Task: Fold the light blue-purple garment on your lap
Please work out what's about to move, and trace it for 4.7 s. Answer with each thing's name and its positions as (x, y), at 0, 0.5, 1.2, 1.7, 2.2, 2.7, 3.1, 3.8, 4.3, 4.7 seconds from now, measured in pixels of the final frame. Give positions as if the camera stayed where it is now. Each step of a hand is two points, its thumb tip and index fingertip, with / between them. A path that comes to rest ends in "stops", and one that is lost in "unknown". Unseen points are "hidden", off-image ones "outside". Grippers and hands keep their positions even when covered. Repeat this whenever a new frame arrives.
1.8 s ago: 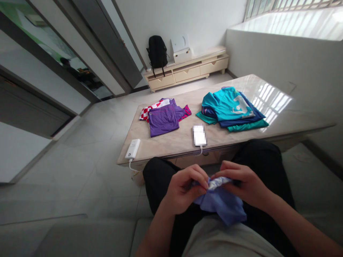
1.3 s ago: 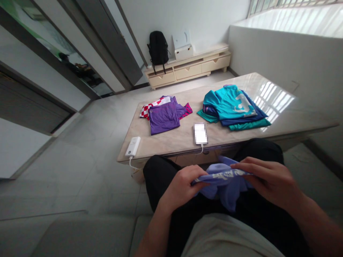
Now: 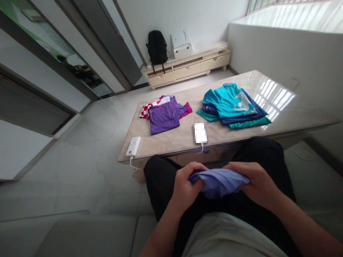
light blue-purple garment: (219, 182) (219, 176) (214, 173) (215, 178) (215, 168) (222, 162) (216, 173) stops
left hand: (208, 175)/(207, 172) (210, 175)/(202, 173) (212, 168)/(200, 175) (214, 170)/(212, 170) (196, 163)/(193, 160) (183, 164)/(182, 164) (182, 163)/(181, 163) (182, 161)/(181, 163) (186, 162)/(186, 164) (182, 158)/(183, 162)
right hand: (230, 179)/(221, 179) (231, 159)/(224, 162) (226, 170)/(226, 165) (218, 175)/(215, 170) (241, 152)/(238, 152) (263, 148)/(261, 145) (251, 160)/(243, 160) (244, 160)/(237, 161) (242, 155)/(235, 152) (240, 167)/(231, 155)

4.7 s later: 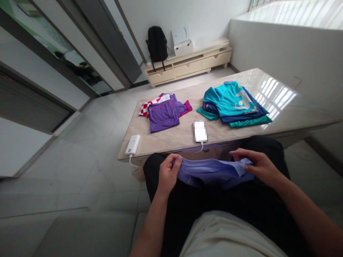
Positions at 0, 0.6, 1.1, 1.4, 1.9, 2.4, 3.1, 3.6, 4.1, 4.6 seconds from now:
light blue-purple garment: (214, 171) (212, 171) (211, 170) (213, 165) (221, 163) (215, 166) (226, 194) (223, 204) (219, 196) (219, 175)
left hand: (181, 157)/(182, 161) (181, 156)/(181, 162) (187, 169)/(186, 159) (184, 163)/(184, 162) (180, 171)/(187, 167) (173, 163)/(177, 162) (186, 182)/(202, 191) (227, 195)/(224, 178) (222, 184)/(227, 177) (219, 170)/(218, 168)
right hand: (240, 166)/(230, 154) (236, 155)/(229, 155) (235, 156)/(234, 156) (246, 150)/(243, 148) (256, 145)/(253, 144) (260, 156)/(252, 156) (256, 176)/(248, 184) (225, 185)/(232, 187) (221, 175)/(216, 148) (221, 181)/(214, 161)

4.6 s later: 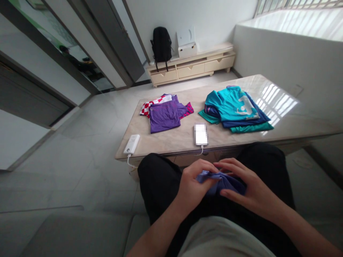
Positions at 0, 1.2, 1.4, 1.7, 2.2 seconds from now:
left hand: (221, 178)/(220, 176) (220, 173)/(219, 171) (223, 178)/(218, 171) (224, 183)/(220, 180) (209, 175)/(207, 175)
right hand: (222, 189)/(216, 167) (222, 178)/(217, 171) (223, 176)/(220, 173) (230, 174)/(226, 170) (244, 166)/(238, 163)

